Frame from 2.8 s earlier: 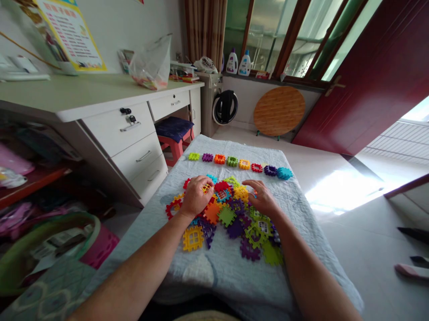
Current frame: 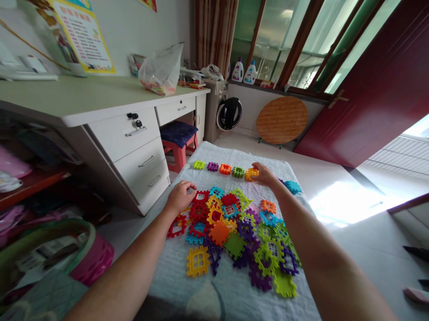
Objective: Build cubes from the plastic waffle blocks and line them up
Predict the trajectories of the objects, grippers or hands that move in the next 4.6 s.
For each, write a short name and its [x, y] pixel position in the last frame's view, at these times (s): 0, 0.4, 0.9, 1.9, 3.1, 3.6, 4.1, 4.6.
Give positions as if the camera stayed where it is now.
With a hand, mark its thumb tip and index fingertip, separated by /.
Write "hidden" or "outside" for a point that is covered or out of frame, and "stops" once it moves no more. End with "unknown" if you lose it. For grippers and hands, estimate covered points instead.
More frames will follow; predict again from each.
solid orange waffle tile: [219, 233] [219, 233] [219, 233] [219, 233] [221, 223] [247, 216] [248, 221] [247, 220]
orange window waffle tile: [268, 207] [268, 207] [268, 207] [269, 206] [244, 221] [248, 221] hidden hidden
left hand: [195, 191]/[196, 190] [195, 190]/[196, 190] [195, 191]/[196, 190] [196, 193]/[196, 191] [224, 226]/[228, 225] [247, 218]/[255, 211] [250, 235]/[251, 214] [246, 231]/[249, 215]
right hand: [252, 177]/[251, 166] [249, 180]/[249, 167] [252, 178]/[251, 166] [263, 211]/[266, 198] [254, 214]/[249, 203] [264, 209]/[260, 201] [269, 207]/[266, 200] [272, 207]/[268, 200]

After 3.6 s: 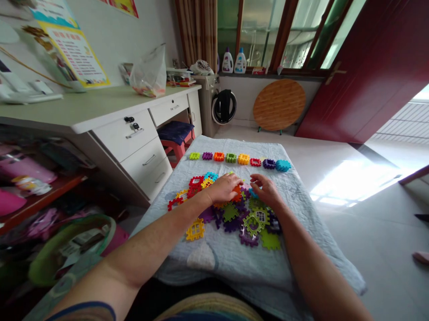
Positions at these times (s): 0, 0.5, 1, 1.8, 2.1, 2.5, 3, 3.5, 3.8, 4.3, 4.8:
solid orange waffle tile: [237, 191] [238, 196] [237, 195] [232, 180] [214, 156] [220, 154] stops
left hand: [236, 193]/[243, 186] [239, 206]/[241, 190] [237, 203]/[239, 191] [233, 188]/[234, 177] [214, 163]/[216, 154] [218, 158]/[222, 151] [219, 160]/[223, 154] [221, 158]/[224, 145] [213, 167]/[214, 157] [196, 184]/[195, 181] [195, 185]/[196, 184]
right hand: [252, 184]/[249, 178] [257, 182]/[254, 176] [259, 182]/[257, 177] [267, 179]/[265, 175] [266, 180]/[264, 176] [268, 180]/[266, 177] [268, 180]/[266, 178] [269, 181]/[266, 178] [268, 183]/[265, 179] [258, 187]/[257, 182] [242, 202]/[236, 190]

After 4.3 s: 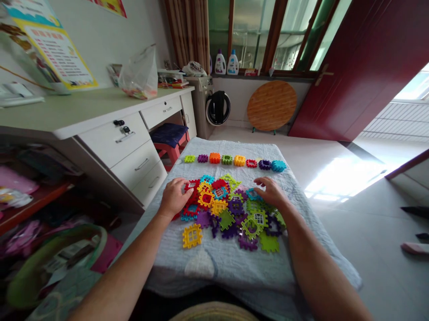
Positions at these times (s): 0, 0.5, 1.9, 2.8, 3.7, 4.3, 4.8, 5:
dark purple waffle tiles: hidden [240, 197] [243, 193] [250, 183] [245, 188] [245, 188] [248, 182] [265, 163]
right hand: [255, 189]/[253, 184] [239, 205]/[233, 193] [241, 196]/[240, 196] [247, 188]/[247, 180] [244, 193]/[242, 182] [242, 195]/[242, 182] [247, 188]/[247, 179] [263, 171]/[262, 161]

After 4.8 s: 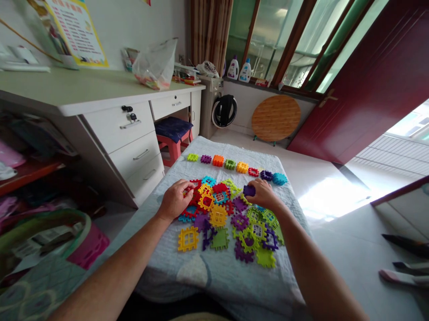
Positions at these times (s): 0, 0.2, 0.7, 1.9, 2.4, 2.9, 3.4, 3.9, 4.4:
dark purple waffle tiles: [249, 190] [268, 174] stops
lime green cutout waffle tile: hidden hidden hidden [247, 197] [251, 196] [258, 191] [250, 192] stops
left hand: [192, 190]/[195, 190] [192, 190]/[195, 190] [193, 189]/[196, 189] [185, 187]/[186, 185] [191, 189]/[190, 187] stops
right hand: [248, 196]/[249, 187] [265, 181]/[265, 172] [268, 178]/[267, 170] [266, 193]/[265, 182] [247, 201]/[247, 189] [252, 193]/[254, 185] [269, 204]/[273, 203] [264, 204]/[267, 196] [247, 251]/[242, 229]

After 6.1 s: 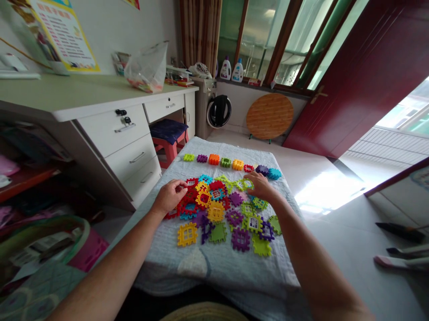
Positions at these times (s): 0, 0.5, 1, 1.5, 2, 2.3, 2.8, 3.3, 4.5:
lime green cutout waffle tile: [244, 185] [240, 185] [240, 186] [238, 181] [216, 191] [217, 192] [222, 192] [212, 175] hidden
light blue waffle tile: [251, 194] [249, 194] [249, 194] [249, 194] [249, 194] [249, 194] [257, 192] [253, 192] [251, 185]
left hand: [187, 189]/[187, 187] [187, 189]/[188, 188] [187, 189]/[187, 188] [186, 188]/[187, 187] [185, 187]/[187, 185] [203, 196]/[204, 183] [219, 197]/[219, 190] [211, 183]/[213, 172] unknown
right hand: [249, 190]/[242, 179] [246, 190]/[235, 182] [243, 190]/[234, 182] [239, 188]/[233, 178] [219, 199]/[213, 184] [240, 195]/[237, 183] [254, 192]/[252, 187] [255, 191]/[253, 187] [257, 189]/[256, 187]

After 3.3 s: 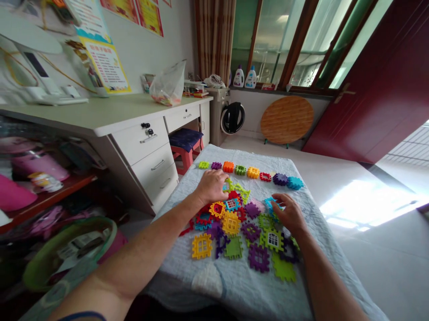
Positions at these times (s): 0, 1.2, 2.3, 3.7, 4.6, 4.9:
lime green cutout waffle tile: [227, 185] hidden [205, 164] stops
yellow round-hole waffle tile: [217, 210] [217, 210] [217, 210] [219, 211] [224, 199] [226, 197]

